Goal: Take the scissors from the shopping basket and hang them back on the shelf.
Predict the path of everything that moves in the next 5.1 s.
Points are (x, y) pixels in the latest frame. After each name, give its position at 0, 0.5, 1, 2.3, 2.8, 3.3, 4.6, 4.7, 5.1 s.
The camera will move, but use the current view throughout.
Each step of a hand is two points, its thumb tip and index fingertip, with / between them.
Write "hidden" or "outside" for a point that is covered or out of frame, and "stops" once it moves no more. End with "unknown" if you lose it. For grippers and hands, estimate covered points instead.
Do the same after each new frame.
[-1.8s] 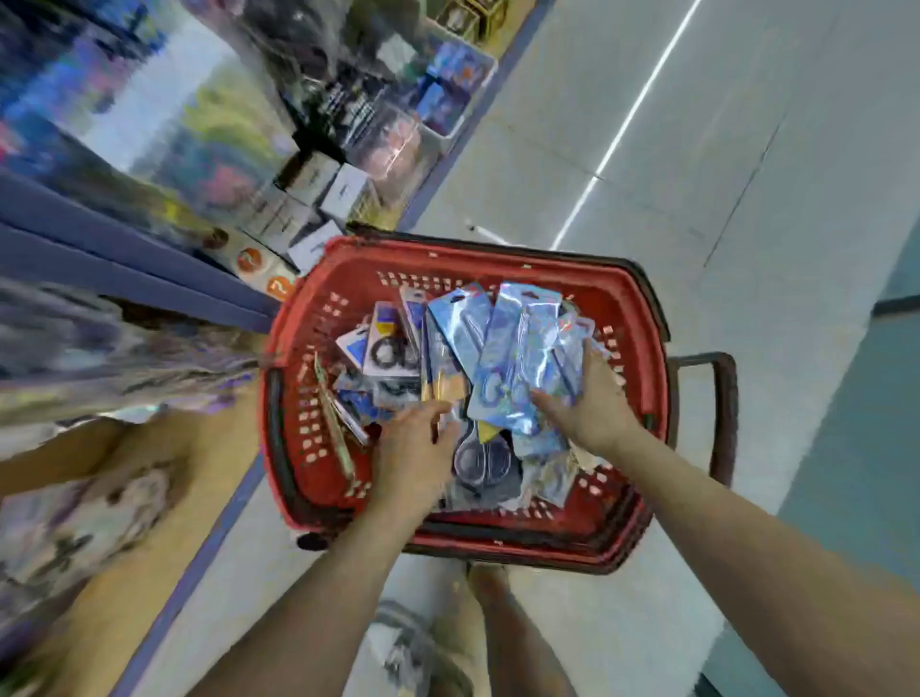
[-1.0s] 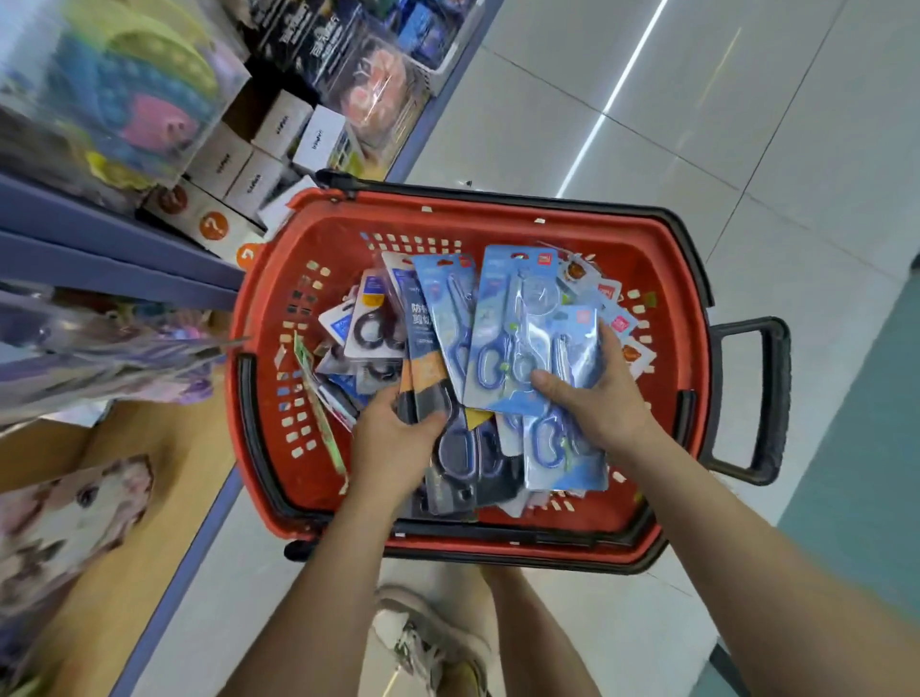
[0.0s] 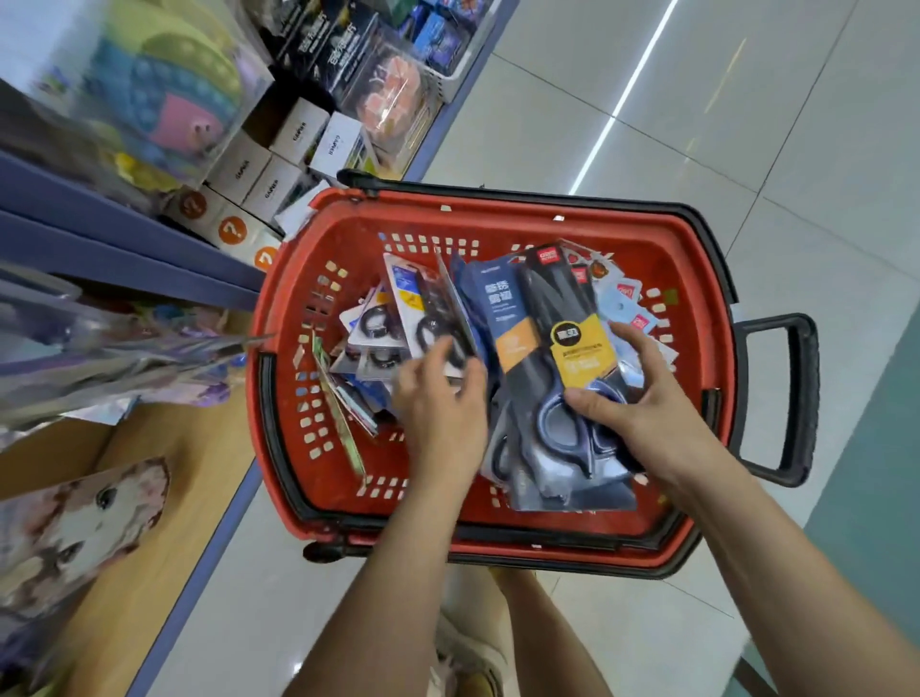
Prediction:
black and navy scissors pack: (553, 431) (555, 455) (599, 304) hidden hidden hidden hidden hidden hidden
white pack of black scissors: (428, 316) (415, 366) (400, 499) hidden hidden hidden hidden hidden hidden
left hand: (481, 353)/(459, 337) (405, 394)/(410, 364) (408, 695)/(377, 560) unknown
right hand: (563, 395)/(600, 320) (565, 411)/(547, 402) (447, 612)/(458, 565) unknown

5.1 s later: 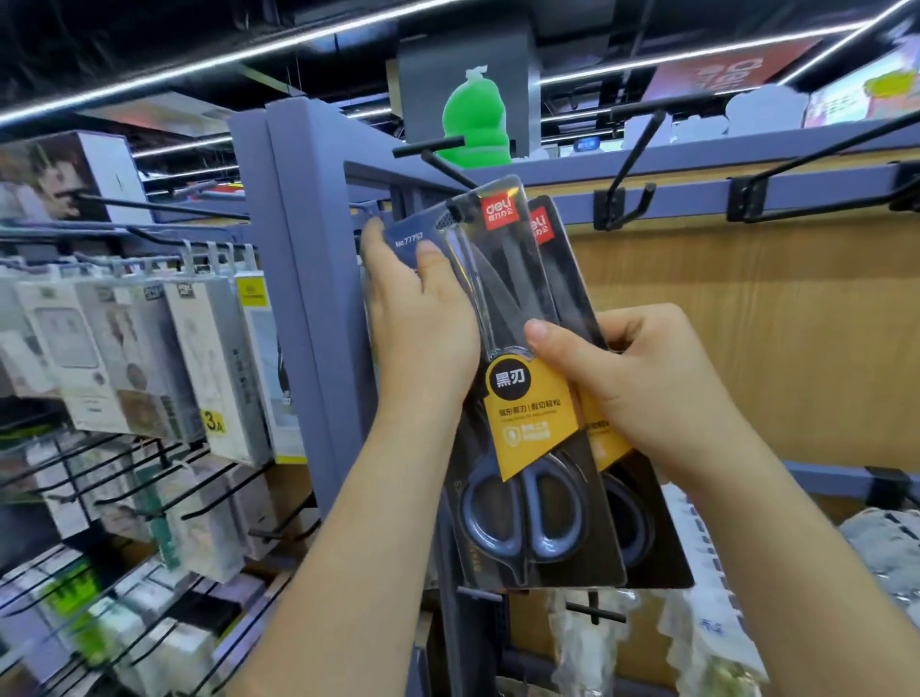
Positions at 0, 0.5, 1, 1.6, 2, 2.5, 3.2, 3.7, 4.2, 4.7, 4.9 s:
black and navy scissors pack: (506, 385) (496, 361) (505, 314) hidden hidden hidden hidden hidden hidden hidden hidden
black and navy scissors pack: (601, 417) (587, 421) (592, 430) (525, 396) (513, 378) (508, 390) (486, 338) (492, 348) stops
white pack of black scissors: hidden hidden hidden hidden hidden (582, 315) (629, 408) (615, 406) (657, 347) (646, 355) (633, 346)
left hand: (417, 232)/(376, 203) (498, 337)/(460, 277) (497, 354)/(472, 285) (474, 280)/(469, 265) (459, 365)/(481, 377) (454, 372)/(439, 338) (482, 364)/(461, 293) (573, 298)/(567, 286) (659, 201)/(642, 169) (636, 183)/(629, 168) (602, 233)/(595, 192)
right hand: (525, 320)/(550, 369) (593, 331)/(621, 400) (635, 327)/(630, 391) (556, 314)/(555, 371) (541, 269)/(605, 369) (547, 306)/(568, 387) (633, 383)/(683, 305) (636, 391)/(646, 349) (701, 389)/(661, 398) (675, 409)/(641, 387) (659, 418)/(659, 381)

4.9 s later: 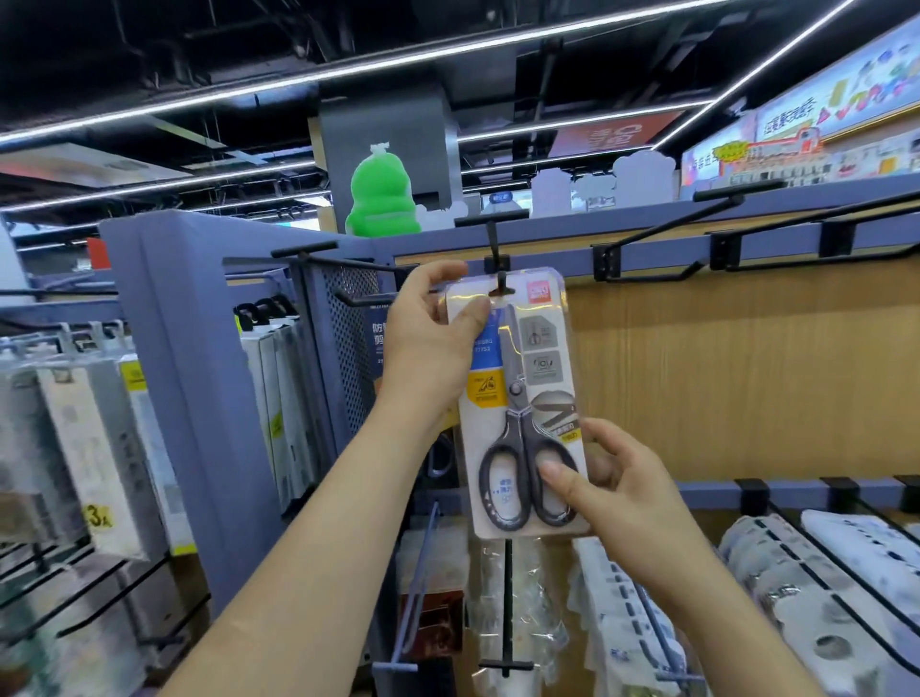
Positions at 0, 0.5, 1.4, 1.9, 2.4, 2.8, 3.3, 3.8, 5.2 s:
white pack of black scissors: (515, 402) (511, 367) (501, 445) hidden hidden hidden hidden hidden hidden
left hand: (483, 302)/(472, 269) (446, 418)/(463, 409) outside outside unknown
right hand: (544, 465)/(543, 431) (524, 408)/(534, 392) outside unknown

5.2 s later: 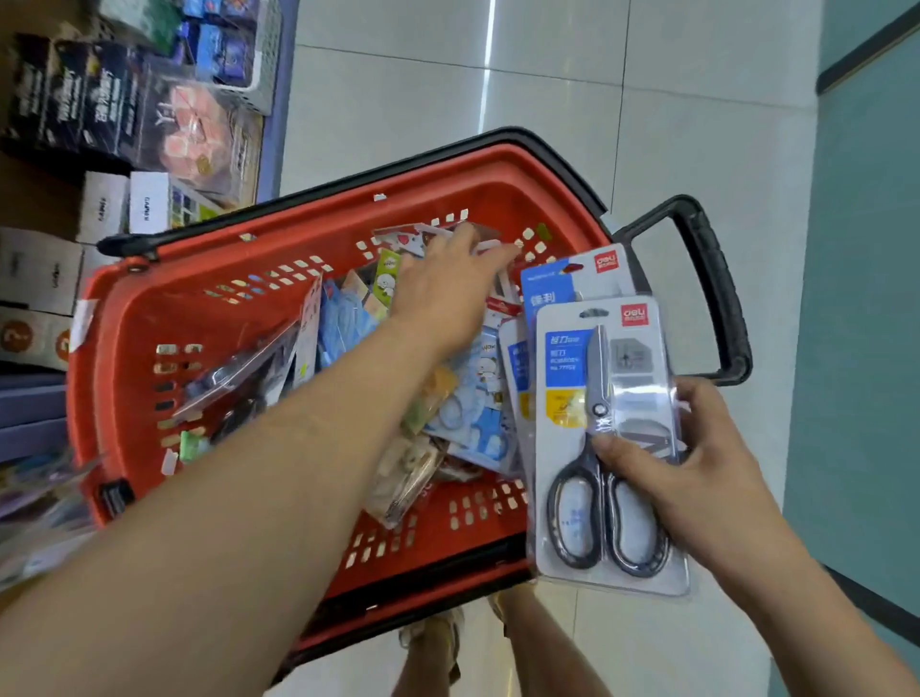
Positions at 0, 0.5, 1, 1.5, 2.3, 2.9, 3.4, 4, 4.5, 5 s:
white pack of black scissors: (607, 443) (652, 440) (579, 404) (598, 397) (461, 463) (334, 386) (189, 477) hidden hidden hidden
blue and white scissors pack: (572, 285) (521, 345) (510, 300) (511, 280) (343, 227) (222, 334) outside hidden hidden hidden
pale blue children's scissors pack with yellow spring: hidden (415, 438) (415, 438) (415, 438) (404, 545) (359, 606) outside hidden hidden hidden
blue children's scissors pack with bear logo: (482, 402) (482, 402) (464, 374) (323, 404) hidden outside hidden hidden hidden hidden
left hand: (474, 294)/(515, 239) (459, 344)/(467, 307) (447, 350)/(443, 348) (319, 338)/(339, 334) (272, 346)/(276, 330) (294, 452)/(303, 399) outside unknown
right hand: (596, 439)/(635, 395) (636, 438)/(656, 373) (567, 421)/(613, 356) (591, 414)/(634, 342) (410, 404)/(409, 345) (346, 494)/(337, 428) unknown

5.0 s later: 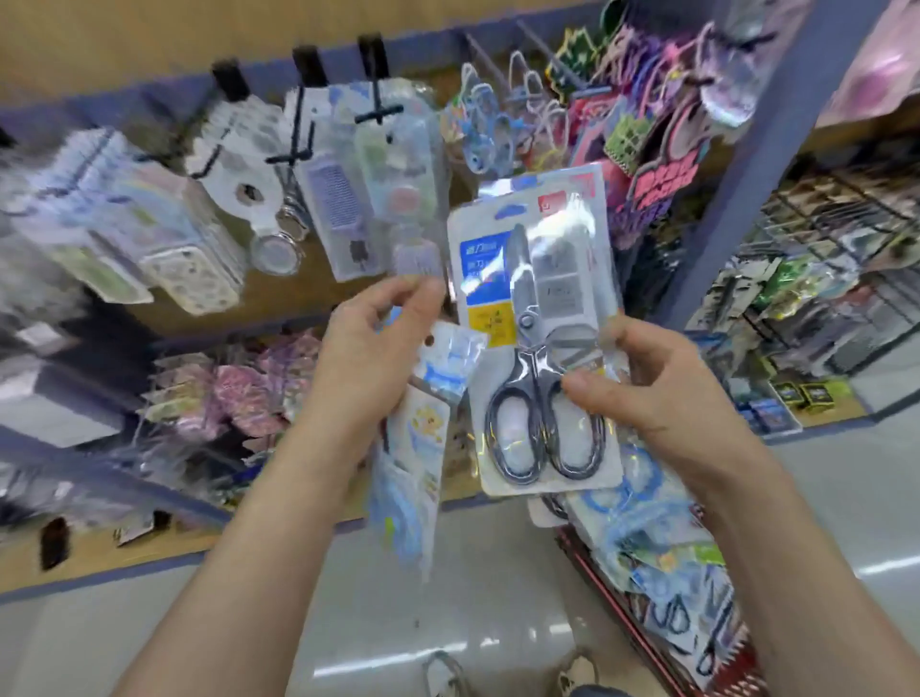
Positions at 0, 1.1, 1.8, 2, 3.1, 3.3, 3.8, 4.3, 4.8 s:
white pack of black scissors: (535, 338) hidden outside outside outside outside hidden hidden hidden
blue and white scissors pack: (575, 180) outside outside outside outside outside outside outside outside
pale blue children's scissors pack with yellow spring: (417, 446) outside outside outside outside outside outside outside outside
blue children's scissors pack with bear logo: (632, 496) (388, 103) outside outside outside outside outside outside outside
left hand: (436, 278)/(451, 288) outside outside outside outside outside outside outside outside
right hand: (553, 389)/(568, 372) outside outside outside outside outside outside outside outside

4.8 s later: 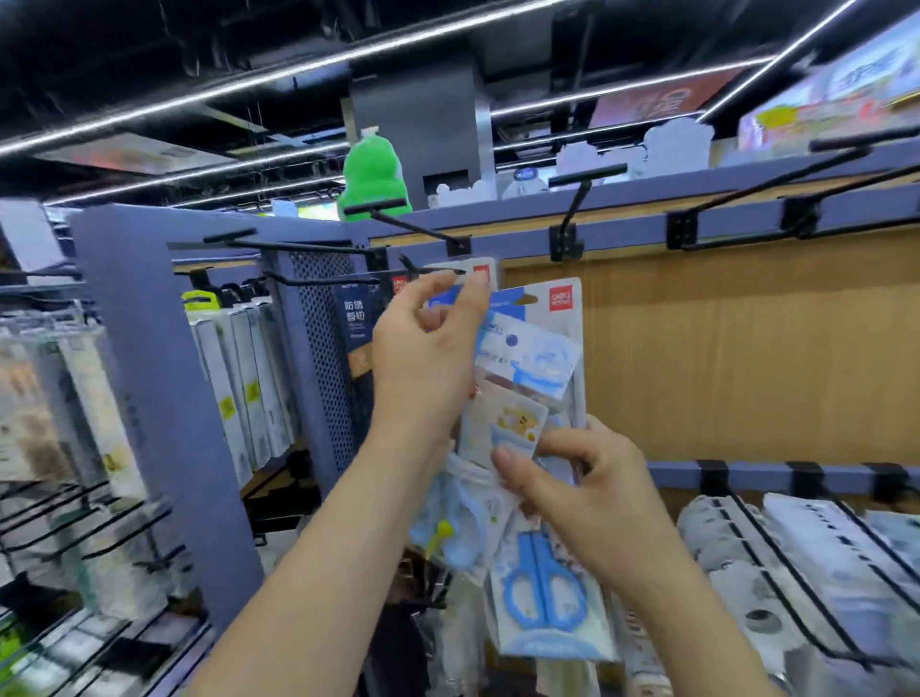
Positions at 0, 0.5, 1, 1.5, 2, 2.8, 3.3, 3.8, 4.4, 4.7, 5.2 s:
white pack of black scissors: hidden hidden hidden hidden (681, 452) (609, 529) (625, 503) (653, 547) (658, 525) (638, 528) (693, 491)
blue and white scissors pack: (546, 316) (670, 332) (676, 306) (674, 307) (718, 317) (694, 323) (702, 323) (675, 334) (699, 300) (681, 323) (742, 335)
pale blue children's scissors pack with yellow spring: (489, 446) (569, 390) (586, 358) (590, 371) (570, 336) (594, 257) (594, 257) (594, 257) hidden hidden hidden
blue children's scissors pack with bear logo: (546, 575) (663, 568) (698, 533) (731, 533) (712, 482) (645, 443) (587, 400) (582, 401) (591, 372) (584, 377) (565, 334)
left hand: (490, 284)/(476, 288) (591, 254)/(592, 266) (591, 223)/(591, 243) (568, 249)/(554, 217) (565, 306)/(555, 255) (617, 417)/(594, 388) (612, 399)/(568, 398) (579, 336)/(539, 308) (578, 231)/(579, 247) (563, 281)/(533, 241) (554, 323)/(537, 264)
right hand: (492, 452)/(500, 476) (605, 442)/(586, 447) (621, 425)/(605, 427) (629, 420)/(622, 431) (687, 422)/(701, 344) (698, 379)/(700, 343) (627, 419)/(709, 332) (604, 483)/(612, 418) (622, 469)/(645, 379) (611, 452)/(625, 387) (690, 429)/(712, 363)

